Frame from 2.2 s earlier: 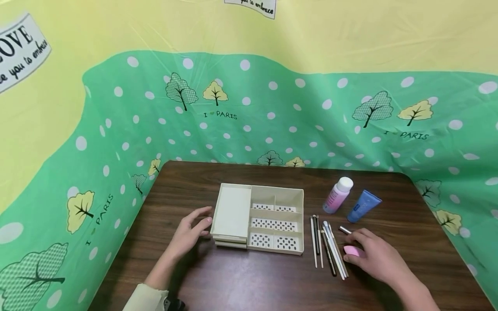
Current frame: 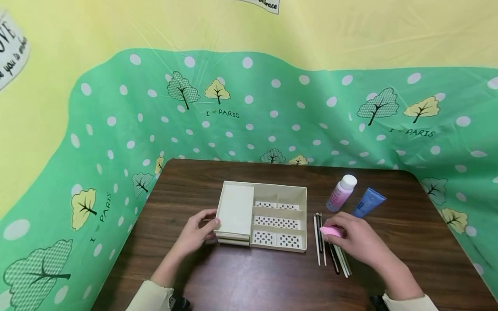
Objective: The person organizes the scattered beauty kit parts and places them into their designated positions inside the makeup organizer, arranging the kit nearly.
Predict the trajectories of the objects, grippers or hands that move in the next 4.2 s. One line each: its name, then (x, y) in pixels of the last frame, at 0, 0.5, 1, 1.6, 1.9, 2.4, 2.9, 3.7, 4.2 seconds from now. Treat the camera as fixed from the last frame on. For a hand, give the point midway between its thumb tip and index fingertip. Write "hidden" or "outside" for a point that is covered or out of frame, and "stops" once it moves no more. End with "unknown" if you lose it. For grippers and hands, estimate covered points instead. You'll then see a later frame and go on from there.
pink makeup sponge: (330, 232) (316, 227) (299, 228) (279, 232) (273, 234) (266, 237) (260, 239) stops
right hand: (333, 234) (320, 230) (301, 231) (282, 234) (276, 236) (271, 239) (268, 242) (277, 238) (290, 231)

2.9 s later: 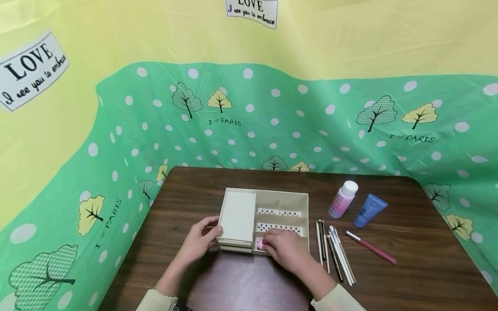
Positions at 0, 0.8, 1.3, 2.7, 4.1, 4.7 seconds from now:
right hand: (270, 248) (279, 244) (292, 237) (334, 236) (351, 245) (353, 242)

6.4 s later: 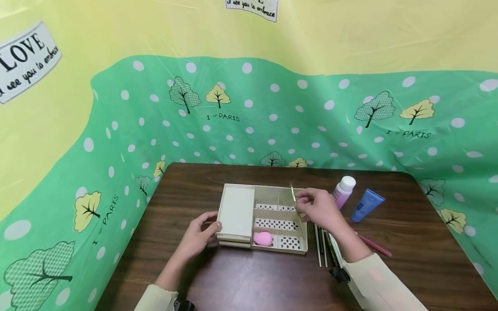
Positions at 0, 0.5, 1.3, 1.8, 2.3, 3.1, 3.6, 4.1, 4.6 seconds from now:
gold makeup brush: (298, 211) (275, 212) (252, 213) (248, 213) stops
right hand: (305, 202) (282, 201) (260, 200) (257, 202) (253, 208) (254, 207) (264, 209) (281, 210) (306, 211)

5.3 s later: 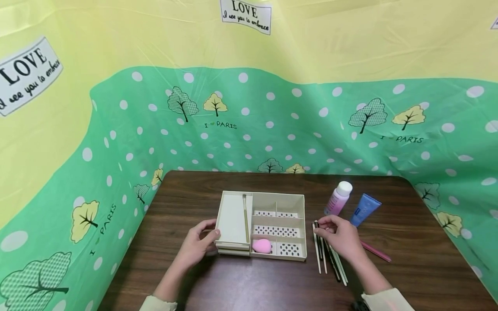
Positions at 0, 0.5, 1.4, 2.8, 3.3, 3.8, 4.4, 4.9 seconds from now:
white makeup brush: (335, 253) (335, 253) (338, 253) (329, 242) (306, 219) (282, 215) (258, 217) (245, 212)
right hand: (326, 228) (337, 237) (341, 243) (330, 218) (311, 206) (288, 202) (264, 202) (254, 199)

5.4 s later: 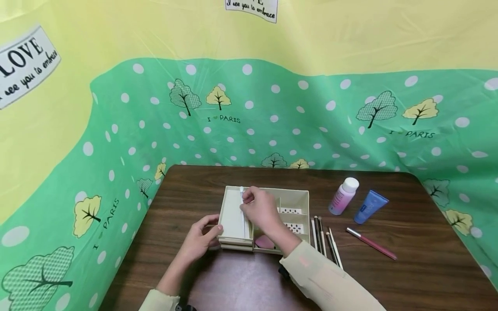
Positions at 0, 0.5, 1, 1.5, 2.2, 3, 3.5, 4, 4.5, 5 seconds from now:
thin cream makeup brush: (338, 253) (338, 253) (338, 253) (338, 253) (338, 253) (338, 253) (340, 257) (342, 255) (342, 252) (336, 239)
right hand: (250, 204) (249, 208) (247, 209) (263, 211) (306, 215) (337, 235) (344, 243) (345, 242) (346, 238) (341, 225)

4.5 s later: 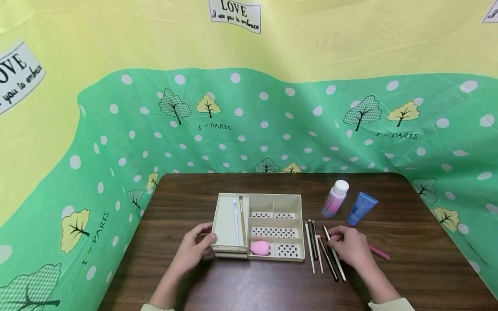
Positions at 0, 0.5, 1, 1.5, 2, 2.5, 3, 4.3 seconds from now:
thin cream makeup brush: (335, 254) (328, 241) (313, 229) (298, 222) (281, 219) (263, 218) (246, 218) (232, 221)
right hand: (338, 240) (333, 227) (318, 214) (302, 207) (286, 204) (270, 202) (253, 202) (239, 212)

